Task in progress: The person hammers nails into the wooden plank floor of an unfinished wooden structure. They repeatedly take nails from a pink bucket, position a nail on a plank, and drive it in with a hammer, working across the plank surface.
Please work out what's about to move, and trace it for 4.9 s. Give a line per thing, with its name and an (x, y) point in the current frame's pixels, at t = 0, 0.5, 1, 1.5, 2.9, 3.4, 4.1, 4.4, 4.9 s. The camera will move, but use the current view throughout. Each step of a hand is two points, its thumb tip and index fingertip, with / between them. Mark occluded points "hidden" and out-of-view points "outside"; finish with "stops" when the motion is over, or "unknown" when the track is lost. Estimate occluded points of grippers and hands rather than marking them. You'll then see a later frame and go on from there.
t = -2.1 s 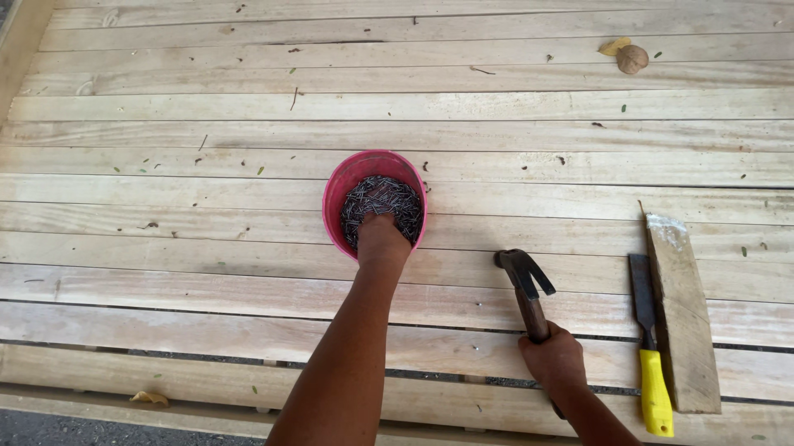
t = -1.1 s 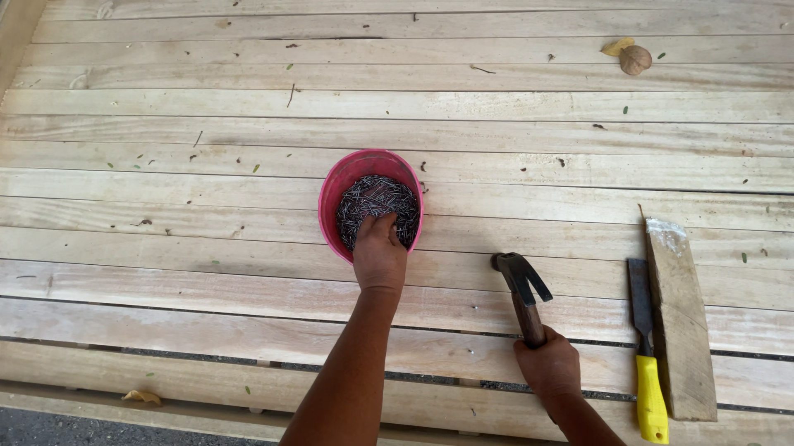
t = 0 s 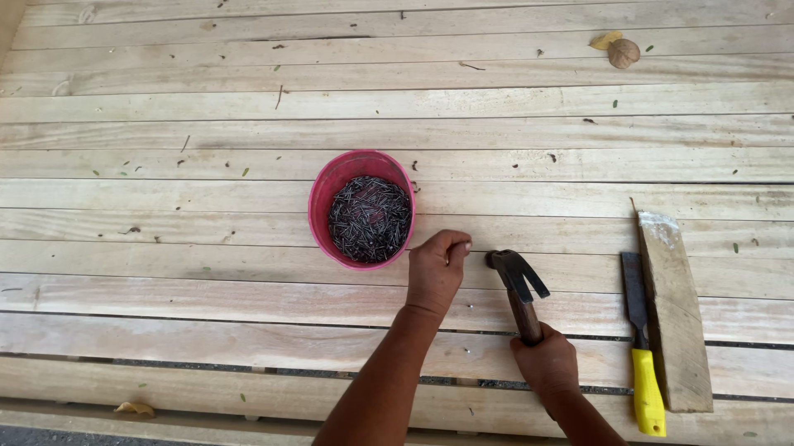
small steel nail: (476, 251) (458, 261) (463, 263) (467, 264) (470, 268) hidden hidden hidden hidden
left hand: (467, 246)/(468, 242) (464, 261)/(462, 256) (466, 263)/(466, 264) (469, 267)/(469, 266) (469, 271)/(470, 269) (468, 266)/(470, 267) (445, 272)/(451, 270) stops

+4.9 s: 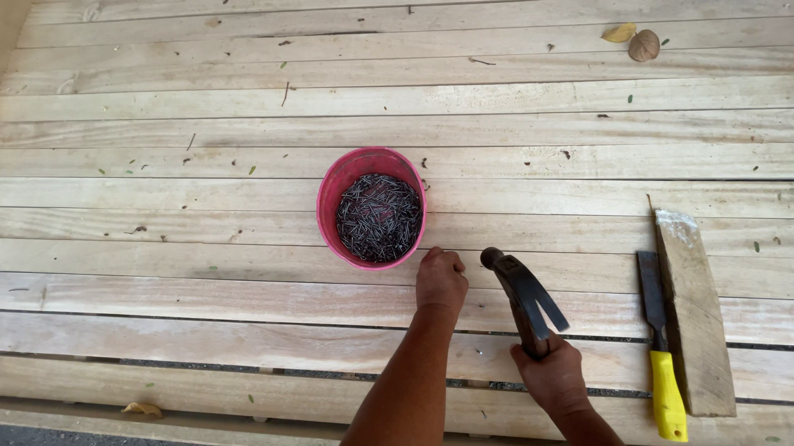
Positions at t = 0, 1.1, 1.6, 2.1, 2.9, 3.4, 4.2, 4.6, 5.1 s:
claw hammer with wooden handle: (528, 316) (538, 288) (535, 287) (534, 290) stops
small steel nail: hidden hidden hidden hidden hidden (393, 216) (462, 240) (468, 240) (473, 243)
left hand: (454, 272)/(460, 270) (456, 272)/(464, 269) (403, 230)/(399, 214) (404, 212)/(406, 209) (398, 222)/(397, 204) (391, 216)/(393, 204) (466, 237)/(466, 233) (468, 240)/(469, 236) (474, 246)/(474, 244)
right hand: (512, 347)/(522, 349) (524, 324)/(533, 319) (524, 322)/(532, 318) (526, 325)/(534, 322) (524, 327)/(531, 328) (529, 326)/(537, 322) (529, 329)/(537, 327) (530, 331)/(537, 334) (520, 328)/(530, 330)

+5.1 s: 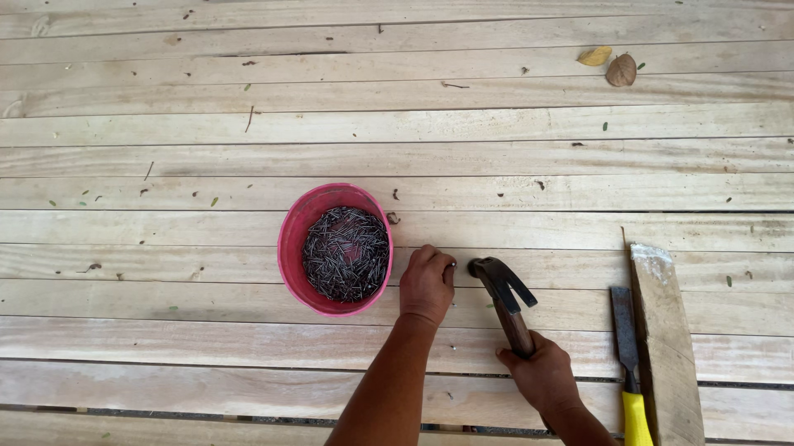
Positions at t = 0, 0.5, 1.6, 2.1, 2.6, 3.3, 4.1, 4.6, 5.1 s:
claw hammer with wooden handle: (509, 315) (501, 310) (505, 299) (498, 309) (501, 308) (504, 305) (515, 287) stops
left hand: (453, 267)/(453, 265) (454, 267)/(453, 265) (436, 267)/(440, 263) (437, 268)/(440, 264) (439, 270)/(441, 265) (439, 271)/(441, 266) (383, 244)/(372, 226) (380, 231)/(380, 227) (363, 229)/(359, 214)
right hand: (498, 352)/(509, 352) (491, 344)/(500, 348) (492, 340)/(502, 345) (489, 348)/(498, 351) (487, 344)/(498, 346) (489, 341)/(504, 347) (502, 323)/(508, 328) stops

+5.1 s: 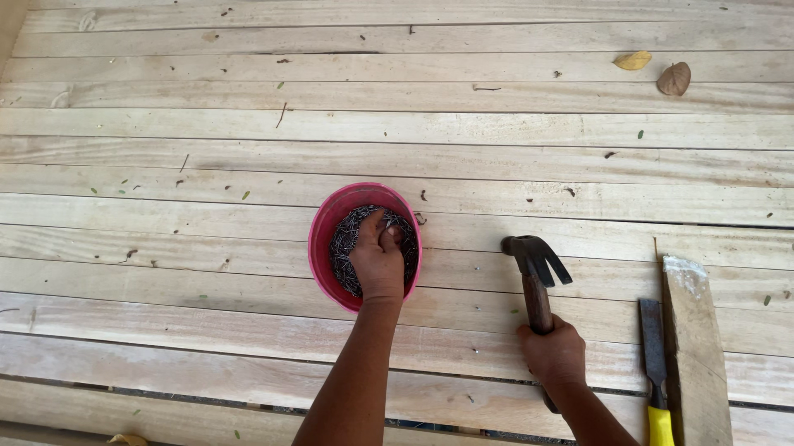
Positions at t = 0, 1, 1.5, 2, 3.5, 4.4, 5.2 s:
claw hammer with wooden handle: (535, 295) (535, 295) (535, 296) (536, 301) (559, 304) (533, 305) (524, 284)
small steel nail: hidden (394, 228) (399, 216) (469, 234) hidden (472, 236) (476, 237)
left hand: (387, 228)/(383, 214) (387, 224)/(396, 224) (391, 214)/(397, 206) (463, 236)/(471, 233) (454, 232)/(460, 223) (471, 238)/(472, 233) (471, 239)/(474, 234)
right hand: (523, 329)/(525, 339) (523, 331)/(525, 341) (523, 333)/(526, 343) (523, 341)/(529, 348) (538, 338)/(543, 344) (520, 341)/(530, 336) (510, 316)/(521, 318)

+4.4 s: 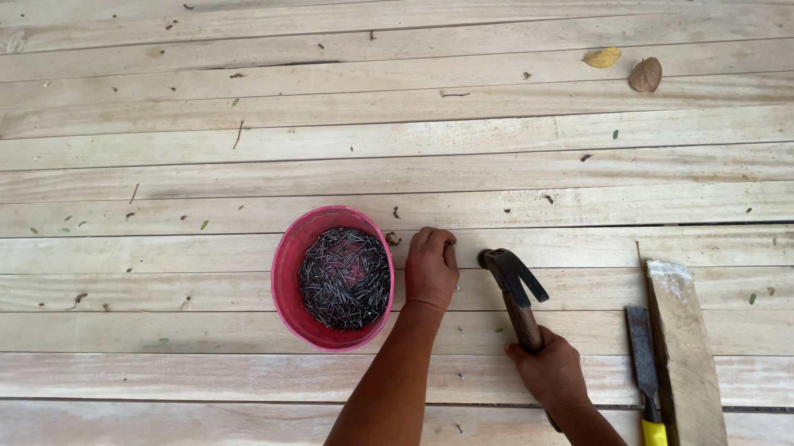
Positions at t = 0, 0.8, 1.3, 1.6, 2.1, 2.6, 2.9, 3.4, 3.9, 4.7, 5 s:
claw hammer with wooden handle: (519, 310) (508, 290) (506, 286) (500, 281) (515, 292) (502, 277) (509, 269) (510, 256) stops
pink bucket of nails: (333, 279) (333, 279) (333, 279) (333, 279) (333, 279) (340, 277) (330, 210) (323, 197) stops
small steel nail: hidden hidden hidden hidden hidden hidden hidden hidden (359, 195) (454, 199) (440, 215)
left hand: (450, 246)/(451, 241) (450, 247)/(453, 242) (437, 255)/(441, 251) (437, 255)/(441, 250) (441, 255)/(444, 249) (375, 238)/(367, 232) (387, 203)/(342, 154) (373, 198)/(374, 195) (355, 194)/(356, 189) (450, 203)/(453, 201) (449, 215)/(447, 211)
right hand: (508, 349)/(518, 341) (495, 324)/(507, 325) (492, 326)/(501, 333) (488, 322)/(497, 330) (486, 324)/(494, 335) (484, 316)/(491, 320) (497, 308)/(503, 307) (497, 293)/(505, 293) (496, 293)/(503, 301) (501, 290)/(512, 299) (500, 293)/(510, 302)

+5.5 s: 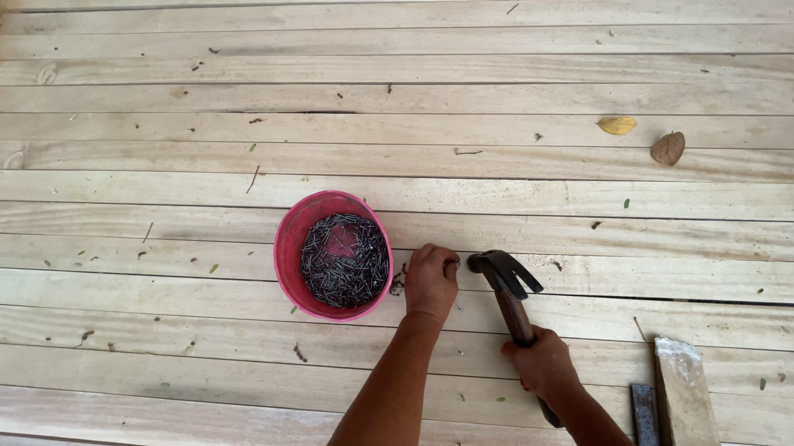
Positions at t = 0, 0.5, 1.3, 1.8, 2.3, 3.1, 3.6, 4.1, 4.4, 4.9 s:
left hand: (455, 264)/(455, 262) (459, 269)/(460, 268) (463, 269)/(462, 267) (462, 269)/(460, 271) (445, 270)/(451, 268) (443, 271)/(451, 269) (445, 270)/(452, 267) (405, 230)/(406, 220) (385, 255)/(378, 238) (365, 230)/(364, 228)

